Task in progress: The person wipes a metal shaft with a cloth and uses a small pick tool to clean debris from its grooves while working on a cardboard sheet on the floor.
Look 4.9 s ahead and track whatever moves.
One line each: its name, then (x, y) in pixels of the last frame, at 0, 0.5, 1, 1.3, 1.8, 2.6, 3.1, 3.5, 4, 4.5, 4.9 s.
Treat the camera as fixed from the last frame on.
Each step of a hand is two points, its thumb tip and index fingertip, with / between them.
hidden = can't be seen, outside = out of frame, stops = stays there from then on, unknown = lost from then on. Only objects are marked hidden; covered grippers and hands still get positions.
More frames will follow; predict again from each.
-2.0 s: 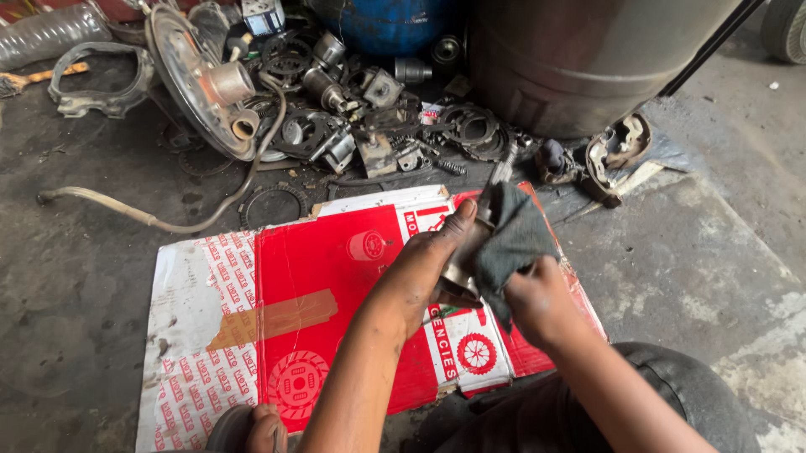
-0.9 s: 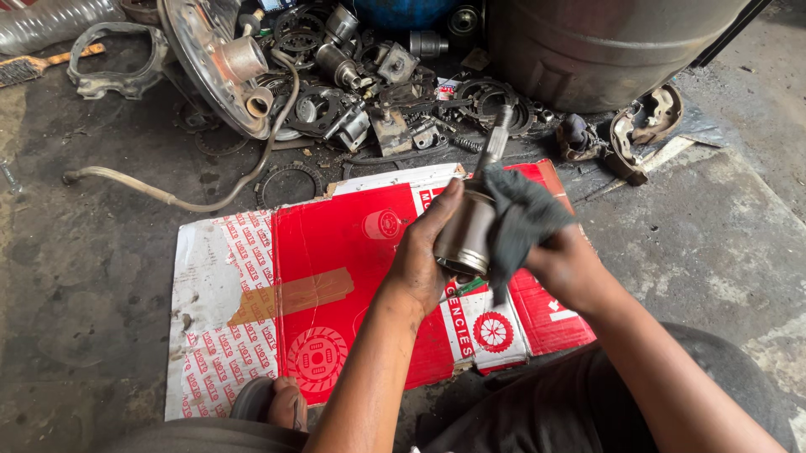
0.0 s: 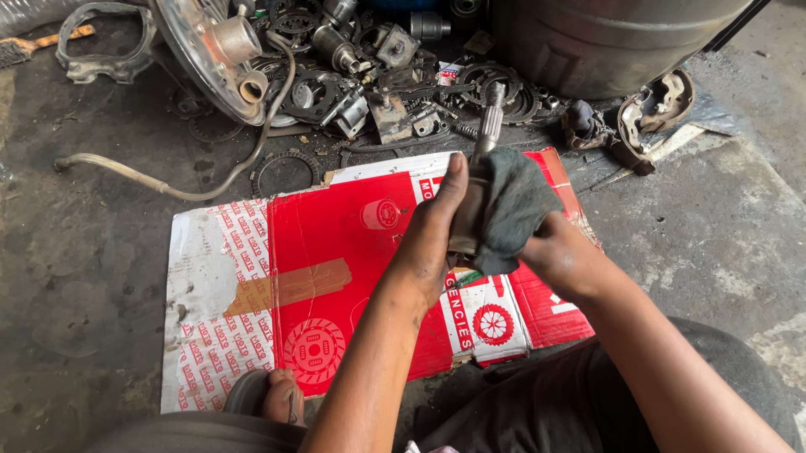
metal splined shaft with cylindrical housing: (477, 189) (490, 191) (492, 200) (502, 176) (496, 177) (498, 176) (469, 194) (461, 188) (482, 186) (489, 193) (477, 204)
dark grey-green cloth: (514, 208) (527, 202) (532, 216) (541, 200) (539, 209) (533, 203) (553, 199) (499, 225) (514, 219) (515, 220) (513, 248)
left hand: (451, 163)/(509, 205) (458, 170)/(511, 197) (454, 162)/(500, 216) (506, 176)/(510, 233) (476, 174)/(515, 182) (478, 175)/(517, 197) (441, 166)/(484, 208) (424, 158)/(478, 184) (441, 164)/(501, 194) (447, 165)/(506, 199) (422, 170)/(489, 206)
right hand: (500, 235)/(491, 218) (516, 200)/(507, 190) (506, 237)/(510, 211) (538, 190)/(532, 172) (519, 231)/(516, 202) (527, 213)/(525, 182) (536, 234)/(536, 207) (477, 262)/(473, 237) (497, 208)/(493, 180) (504, 225)/(499, 186) (499, 278)/(497, 216)

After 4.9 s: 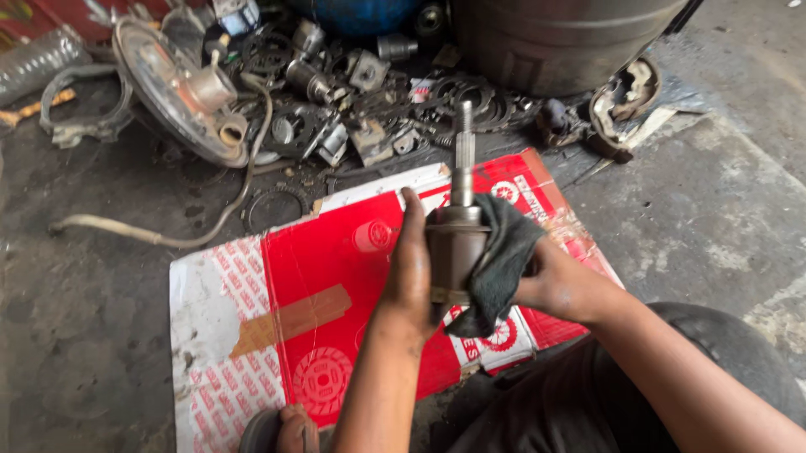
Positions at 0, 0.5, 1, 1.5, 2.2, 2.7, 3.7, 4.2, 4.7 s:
metal splined shaft with cylindrical housing: (458, 220) (475, 209) (478, 181) (447, 185) (432, 185) (437, 199) (444, 202) (430, 203) (432, 205)
dark grey-green cloth: (501, 258) (511, 237) (561, 190) (573, 202) (527, 244) (525, 238) (542, 277) (524, 292) (521, 285)
left hand: (400, 193)/(471, 221) (426, 179)/(498, 222) (437, 182)/(494, 218) (418, 189)/(469, 221) (444, 213)/(455, 181) (463, 240)/(464, 186) (469, 244)/(482, 192) (444, 249)/(471, 198) (441, 263)/(467, 197)
right hand: (490, 290)/(482, 227) (511, 222)/(495, 199) (593, 213)/(585, 192) (561, 247)/(560, 217) (519, 248)/(503, 228) (502, 235)/(495, 208) (525, 240)/(502, 241) (513, 271)/(484, 280) (493, 271)/(487, 282)

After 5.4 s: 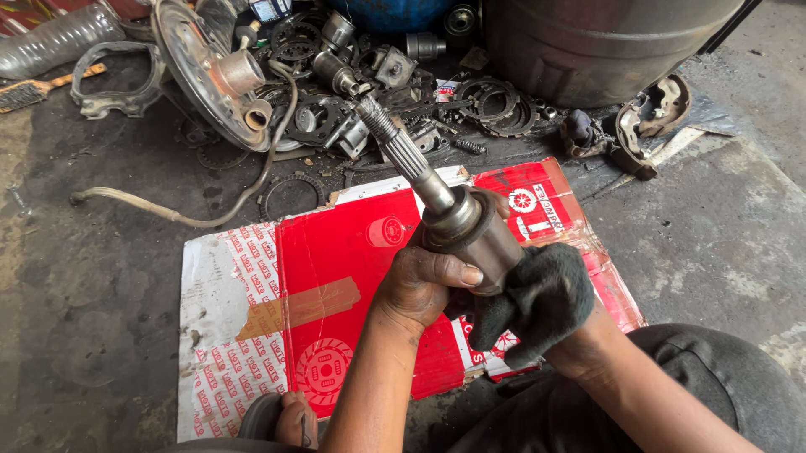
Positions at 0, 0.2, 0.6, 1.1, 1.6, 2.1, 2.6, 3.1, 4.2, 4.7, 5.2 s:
metal splined shaft with cylindrical housing: (453, 214) (463, 220) (471, 231) (468, 226) (469, 227) (487, 237) (470, 225) (483, 237) (399, 217) (421, 224) (397, 329)
dark grey-green cloth: (542, 299) (542, 294) (585, 282) (594, 266) (597, 269) (592, 265) (589, 263) (565, 261) (443, 235) (474, 247) (460, 333)
left hand: (461, 283)/(494, 211) (473, 292)/(503, 218) (497, 301)/(516, 181) (510, 272)/(506, 213) (499, 279)/(501, 196) (513, 294)/(520, 206) (502, 277)/(507, 194) (511, 287)/(522, 206) (424, 247)/(406, 197) (449, 254)/(436, 216) (427, 355)/(405, 307)
right hand: (515, 285)/(493, 275) (533, 255)/(507, 265) (532, 302)/(535, 266) (553, 276)/(558, 267) (556, 282)/(557, 254) (550, 254)/(541, 238) (563, 262)/(549, 255) (550, 230)/(534, 231) (444, 205)/(432, 208) (469, 211)/(460, 220) (447, 304)/(435, 315)

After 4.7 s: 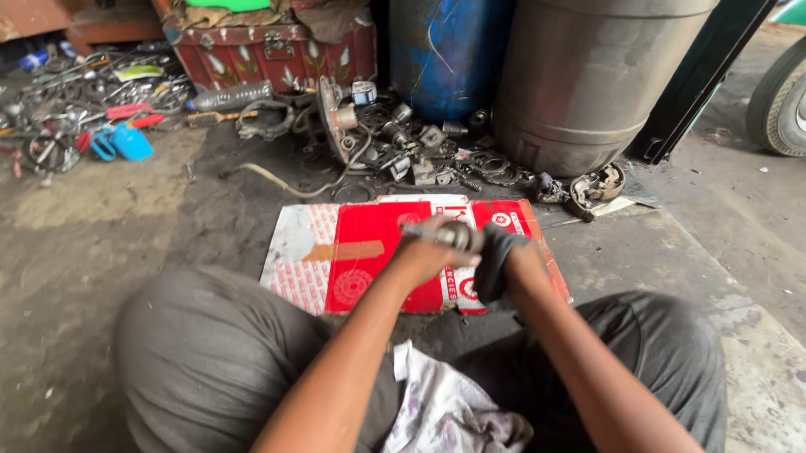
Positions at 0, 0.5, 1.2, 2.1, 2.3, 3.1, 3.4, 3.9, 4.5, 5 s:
metal splined shaft with cylindrical housing: (451, 235) (424, 327) (394, 354) (417, 352) (416, 351) (388, 368) (397, 371) (384, 371) (377, 371) (390, 351)
dark grey-green cloth: (495, 262) (481, 336) (487, 360) (508, 370) (515, 372) (491, 373) (491, 367) (502, 368) (498, 367) (505, 371)
left hand: (475, 262)/(464, 230) (451, 352)/(432, 309) (399, 346)/(392, 322) (413, 324)/(420, 324) (413, 320)/(418, 322) (366, 331)/(375, 340) (389, 332)/(388, 340) (362, 333)/(371, 343) (354, 338)/(366, 340) (351, 306)/(378, 292)
right hand: (492, 229)/(483, 237) (470, 308)/(459, 318) (484, 357)/(473, 330) (492, 379)/(480, 363) (497, 367)/(480, 359) (462, 381)/(460, 364) (472, 350)/(468, 355) (484, 362)/(466, 350) (501, 342)/(474, 342) (491, 380)/(479, 381)

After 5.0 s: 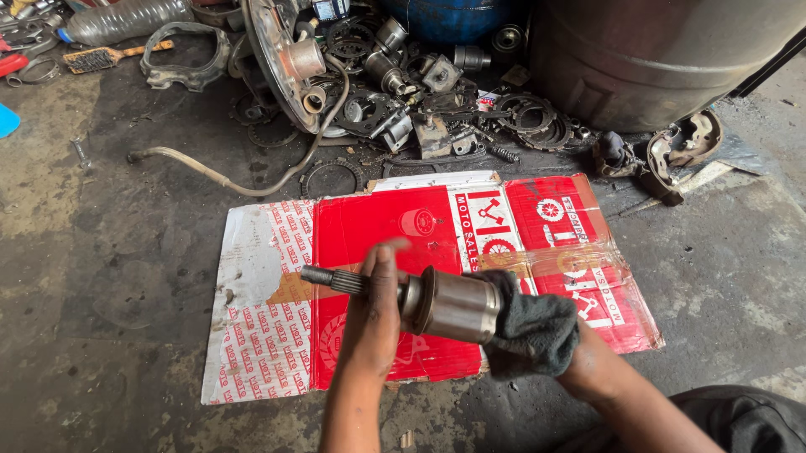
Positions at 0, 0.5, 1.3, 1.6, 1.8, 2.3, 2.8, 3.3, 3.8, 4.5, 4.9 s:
metal splined shaft with cylindrical housing: (416, 299) (402, 319) (392, 319) (392, 320) (391, 320) (396, 322) (406, 318) (414, 319) (414, 297) (443, 303) (450, 311)
dark grey-green cloth: (530, 330) (513, 342) (530, 309) (515, 307) (514, 333) (492, 348) (502, 351) (518, 346) (525, 330) (526, 321) (520, 332)
left hand: (379, 249)/(403, 242) (361, 268)/(392, 290) (351, 270)/(378, 292) (350, 274)/(378, 293) (347, 278)/(377, 292) (348, 281)/(382, 297) (365, 272)/(395, 298) (371, 282)/(398, 299) (358, 258)/(392, 235) (424, 261)/(454, 266) (442, 273)/(454, 261)
right hand: (516, 338)/(502, 339) (493, 363)/(479, 337) (519, 342)/(498, 323) (504, 342)/(486, 316) (508, 353)/(488, 316) (472, 367)/(469, 324) (497, 340)/(479, 327) (496, 347)/(494, 323) (503, 351)/(495, 326) (517, 320)/(507, 286) (495, 343)/(489, 325)

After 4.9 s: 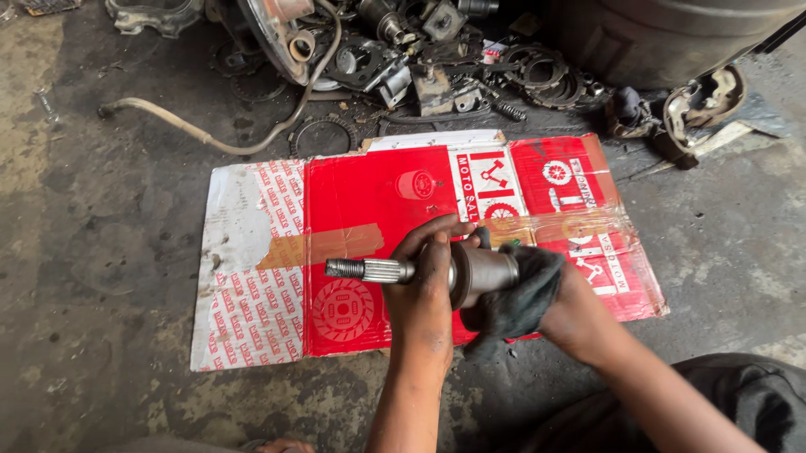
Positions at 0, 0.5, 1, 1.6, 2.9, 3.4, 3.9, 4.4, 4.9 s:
metal splined shaft with cylindrical housing: (447, 274) (413, 274) (423, 279) (395, 291) (444, 277) (453, 281) (455, 282) (399, 252) (399, 264)
dark grey-green cloth: (520, 296) (523, 294) (514, 301) (535, 319) (564, 313) (554, 311) (511, 301) (531, 265) (587, 259)
left hand: (440, 234)/(453, 221) (403, 246)/(418, 221) (410, 252)/(437, 214) (360, 248)/(415, 183) (438, 238)/(457, 214) (448, 248)/(470, 211) (482, 256)/(483, 220) (374, 214)/(395, 229) (398, 223)/(400, 253)
right hand: (494, 307)/(487, 289) (518, 308)/(496, 273) (514, 294)/(488, 265) (509, 354)/(507, 286) (547, 325)/(552, 285) (532, 322)/(532, 281) (499, 318)/(495, 278) (576, 230)/(555, 228) (619, 260)/(622, 249)

